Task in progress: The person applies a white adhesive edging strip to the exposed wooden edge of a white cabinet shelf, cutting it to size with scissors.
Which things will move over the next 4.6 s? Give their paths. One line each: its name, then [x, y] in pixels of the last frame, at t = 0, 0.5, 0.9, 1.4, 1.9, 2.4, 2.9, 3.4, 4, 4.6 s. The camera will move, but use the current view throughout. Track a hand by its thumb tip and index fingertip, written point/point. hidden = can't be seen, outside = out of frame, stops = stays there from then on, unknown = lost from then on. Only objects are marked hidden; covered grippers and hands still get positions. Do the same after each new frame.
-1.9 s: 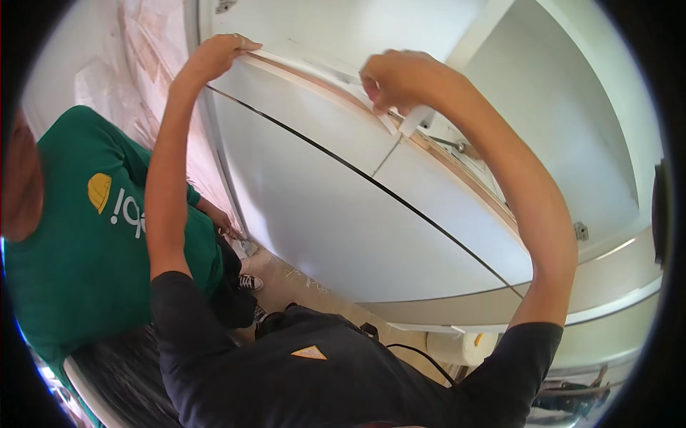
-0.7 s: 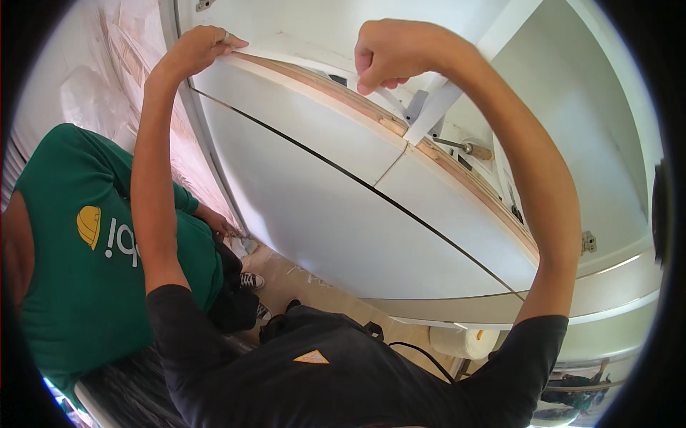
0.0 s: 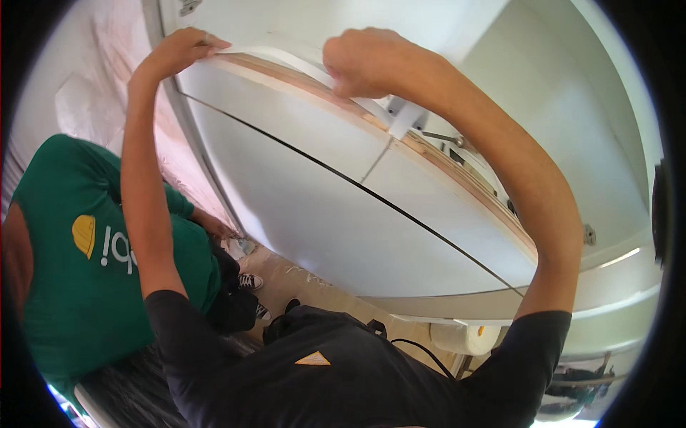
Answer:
white edging strip: [300, 65] [335, 144] [412, 340] [471, 275] [475, 275] [472, 308] [469, 317] [466, 319] [459, 315] hidden
black-handled scissors: [511, 207] [511, 207] [511, 207] [517, 186] [573, 268] [473, 333] [466, 337] [462, 337] [451, 336] [444, 331]
left hand: [207, 50]/[214, 43] [351, 264]/[363, 223] [395, 347]/[423, 354] [458, 285]/[465, 286] [466, 280]/[471, 284] [470, 307]/[468, 313] [468, 319]/[467, 321] [466, 319]/[463, 323] [461, 317]/[454, 322] unknown
right hand: [341, 95]/[349, 76] [421, 279]/[432, 255] [510, 203]/[523, 212] [512, 193]/[516, 197] [550, 267]/[556, 261] [455, 345]/[467, 338] [447, 352]/[463, 341] [442, 352]/[458, 341] [436, 346]/[442, 343] [428, 342]/[437, 341]

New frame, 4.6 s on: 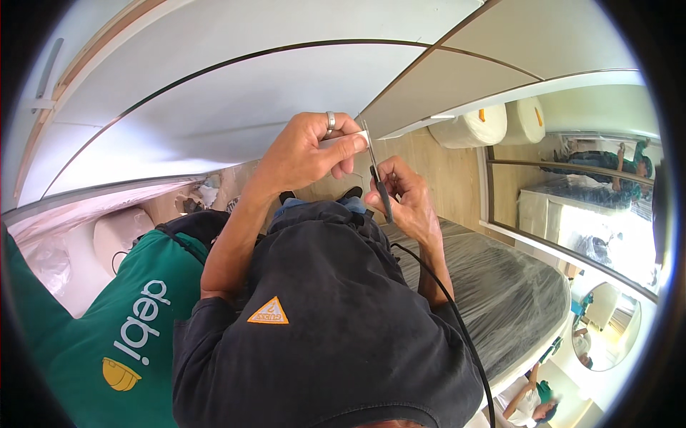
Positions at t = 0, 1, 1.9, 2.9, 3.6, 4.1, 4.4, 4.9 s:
white edging strip: hidden [360, 137] [357, 138] [355, 155] [283, 167] [191, 239] [29, 176] hidden
black-handled scissors: [375, 171] [374, 174] [375, 172] [420, 150] outside outside hidden hidden
right hand: [360, 196]/[380, 185] [360, 196]/[379, 188] [358, 192]/[382, 187] [390, 170]/[415, 153] outside [159, 180]/[126, 172] unknown

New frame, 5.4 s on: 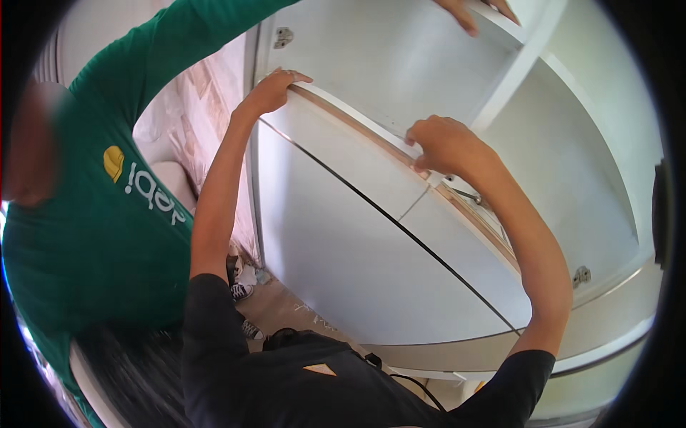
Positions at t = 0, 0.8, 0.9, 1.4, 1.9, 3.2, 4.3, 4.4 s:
white edging strip: [354, 113] [353, 112] [353, 112] [353, 114] [348, 113] [346, 114] [455, 309] [458, 309]
left hand: [278, 91]/[309, 80] [277, 86]/[295, 81] [288, 88]/[302, 77] [295, 82]/[300, 81] [288, 79]/[292, 78] [284, 67]/[282, 67] [443, 317]/[449, 315] [446, 314]/[453, 313]
right hand: [423, 169]/[417, 147] [418, 170]/[420, 151] [419, 169]/[418, 149] [388, 138]/[388, 127] [388, 143]/[387, 128] [389, 138]/[388, 123] [513, 265]/[519, 267] [526, 259]/[530, 263]

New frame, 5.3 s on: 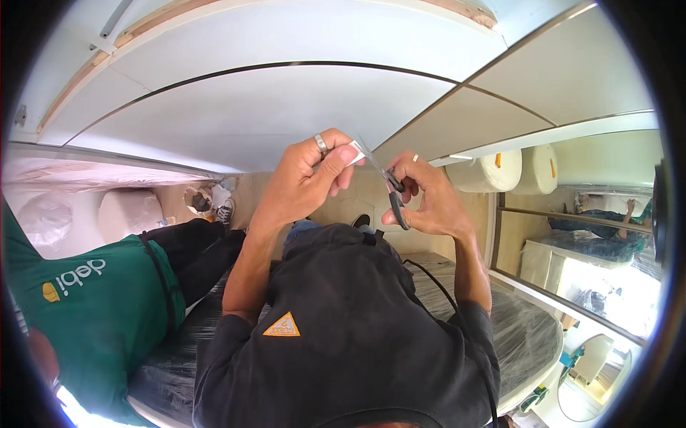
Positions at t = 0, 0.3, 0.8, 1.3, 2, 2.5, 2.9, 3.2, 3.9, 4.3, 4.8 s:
white edging strip: [353, 152] [374, 168] [383, 174] [371, 175] [379, 179] [373, 175] [370, 173] [368, 178] [363, 189] [366, 192] [352, 174]
black-handled scissors: [389, 180] [398, 193] [401, 201] [394, 203] [394, 204] [392, 200] [389, 199] [390, 200] [385, 203] [385, 203] [506, 56]
left hand: [349, 146]/[357, 163] [371, 164]/[378, 180] [379, 175]/[381, 188] [369, 175]/[371, 190] [375, 179]/[378, 192] [369, 174]/[372, 187] [366, 172]/[368, 185] unknown
right hand: [379, 224]/[404, 188] [390, 235]/[416, 197] [391, 233]/[419, 207] [385, 229]/[411, 209] [383, 245]/[402, 206] [382, 231]/[405, 201] [378, 224]/[404, 200] [379, 225]/[406, 200] [374, 227]/[402, 201] [382, 219]/[404, 208] [477, 81]/[522, 86]

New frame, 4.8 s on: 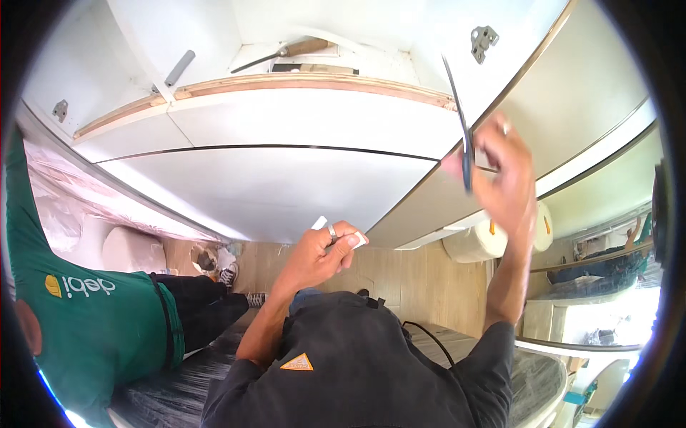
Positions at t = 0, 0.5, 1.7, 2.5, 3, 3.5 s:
white edging strip: [354, 240] [301, 215] [121, 126] [125, 104] [130, 102] [134, 103]
black-handled scissors: [466, 139] hidden [325, 69] stops
left hand: [353, 233]/[361, 243] [293, 215]/[307, 217] [128, 191]/[122, 170] [91, 128]/[97, 111] stops
right hand: [443, 163]/[480, 160] [395, 68]/[399, 65] [137, 53]/[115, 55] [165, 93]/[160, 80] [178, 93]/[169, 78] [121, 106]/[122, 101]

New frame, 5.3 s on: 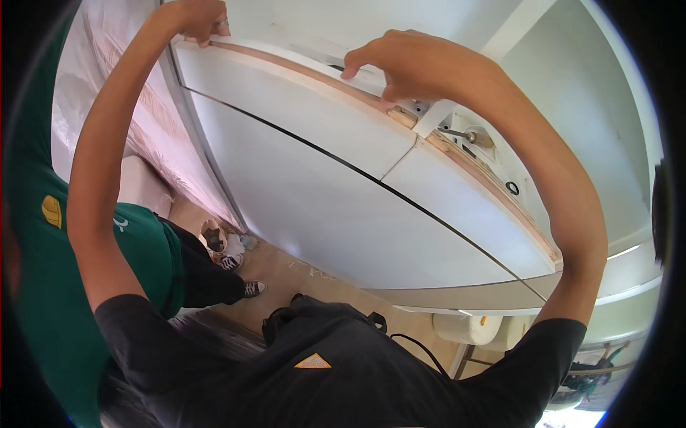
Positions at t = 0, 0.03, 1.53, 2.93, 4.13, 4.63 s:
white edging strip: [311, 63] [313, 63] [425, 214] [466, 286] [458, 299] [457, 295]
black-handled scissors: [509, 185] [509, 185] [511, 188] [459, 301] [453, 316] [452, 314]
left hand: [199, 46]/[220, 35] [200, 46]/[221, 35] [422, 239]/[430, 217] [467, 286]/[466, 293] [458, 298]/[458, 304] [457, 296]/[455, 303]
right hand: [389, 94]/[355, 72] [392, 95]/[357, 72] [510, 205]/[514, 193] [454, 328]/[468, 303] [446, 338]/[468, 314] [445, 333]/[468, 318]

